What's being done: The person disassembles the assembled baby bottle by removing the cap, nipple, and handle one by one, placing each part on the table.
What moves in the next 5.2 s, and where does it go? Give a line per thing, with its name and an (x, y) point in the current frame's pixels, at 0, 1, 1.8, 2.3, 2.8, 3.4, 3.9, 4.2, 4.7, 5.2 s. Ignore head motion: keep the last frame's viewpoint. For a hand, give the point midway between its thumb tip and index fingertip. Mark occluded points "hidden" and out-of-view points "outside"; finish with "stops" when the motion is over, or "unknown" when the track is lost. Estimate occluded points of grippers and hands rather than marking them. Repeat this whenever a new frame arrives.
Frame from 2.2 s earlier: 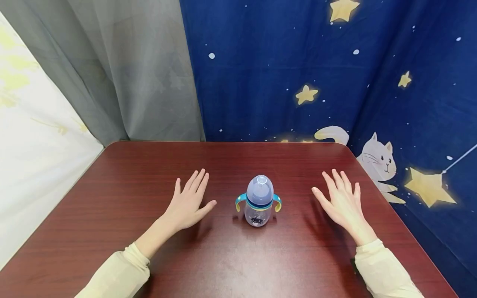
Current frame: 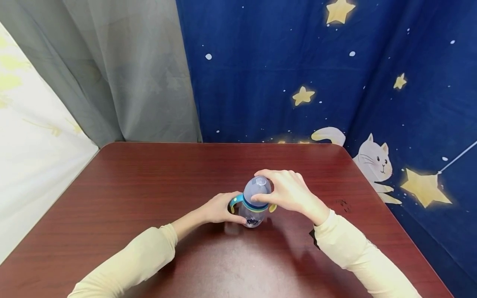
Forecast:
clear baby bottle with turquoise handles: (253, 214) (239, 213) (242, 218) (241, 220) (224, 228) (224, 212) stops
translucent dome cap: (258, 190) (272, 198) (276, 210) (278, 215) (305, 193) (309, 179) (321, 171) (326, 168) stops
nipple with blue screw ring and straw: (255, 205) (257, 205) (259, 212) (262, 217) (250, 222) (250, 205) (249, 203) (248, 200) stops
left hand: (243, 211) (240, 213) (241, 221) (240, 224) (221, 225) (223, 214) stops
right hand: (249, 187) (262, 201) (264, 212) (268, 217) (294, 196) (300, 182) (312, 174) (318, 171) (320, 167) (319, 167)

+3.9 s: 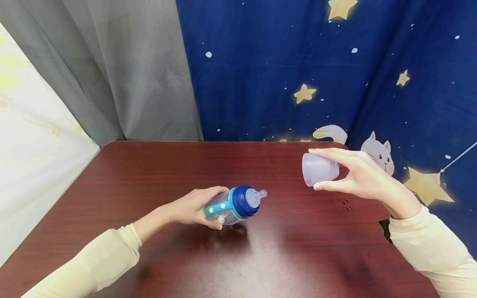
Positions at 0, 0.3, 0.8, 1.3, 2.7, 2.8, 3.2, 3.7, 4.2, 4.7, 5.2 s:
translucent dome cap: (320, 169) (326, 167) (328, 165) (329, 167) (326, 174) (326, 176) (325, 181) (323, 186) (322, 189) (322, 192) (322, 193)
right hand: (311, 172) (317, 169) (319, 165) (319, 165) (318, 173) (318, 174) (318, 181) (317, 186) (317, 189) (316, 191) (317, 193)

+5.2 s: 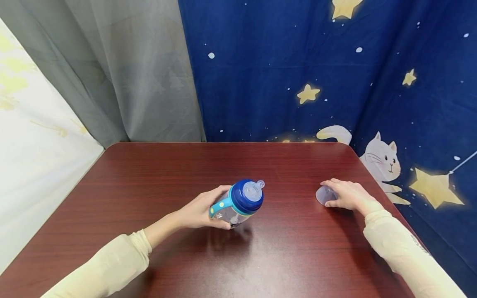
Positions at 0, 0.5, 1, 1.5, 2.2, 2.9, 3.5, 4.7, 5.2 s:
clear baby bottle with turquoise handles: (229, 208) (229, 208) (230, 208) (231, 209) (234, 210) (234, 210) (235, 211) (238, 216) (238, 215)
nipple with blue screw ring and straw: (249, 195) (250, 195) (249, 195) (250, 195) (254, 197) (255, 198) (258, 202) (262, 209) (263, 210)
left hand: (229, 209) (230, 209) (230, 210) (231, 211) (233, 211) (234, 211) (234, 213) (236, 218) (236, 218)
right hand: (321, 195) (320, 195) (320, 189) (314, 171) (287, 163) (251, 196) (249, 205) (256, 213) (257, 213)

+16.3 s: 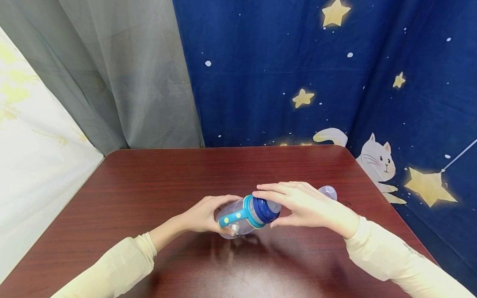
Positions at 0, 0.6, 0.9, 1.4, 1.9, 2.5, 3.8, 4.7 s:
nipple with blue screw ring and straw: (267, 208) (271, 200) (272, 193) (276, 181) (280, 163) (287, 143) (308, 146) (317, 165)
right hand: (259, 212) (261, 205) (263, 198) (267, 186) (269, 168) (277, 147) (298, 149) (307, 169)

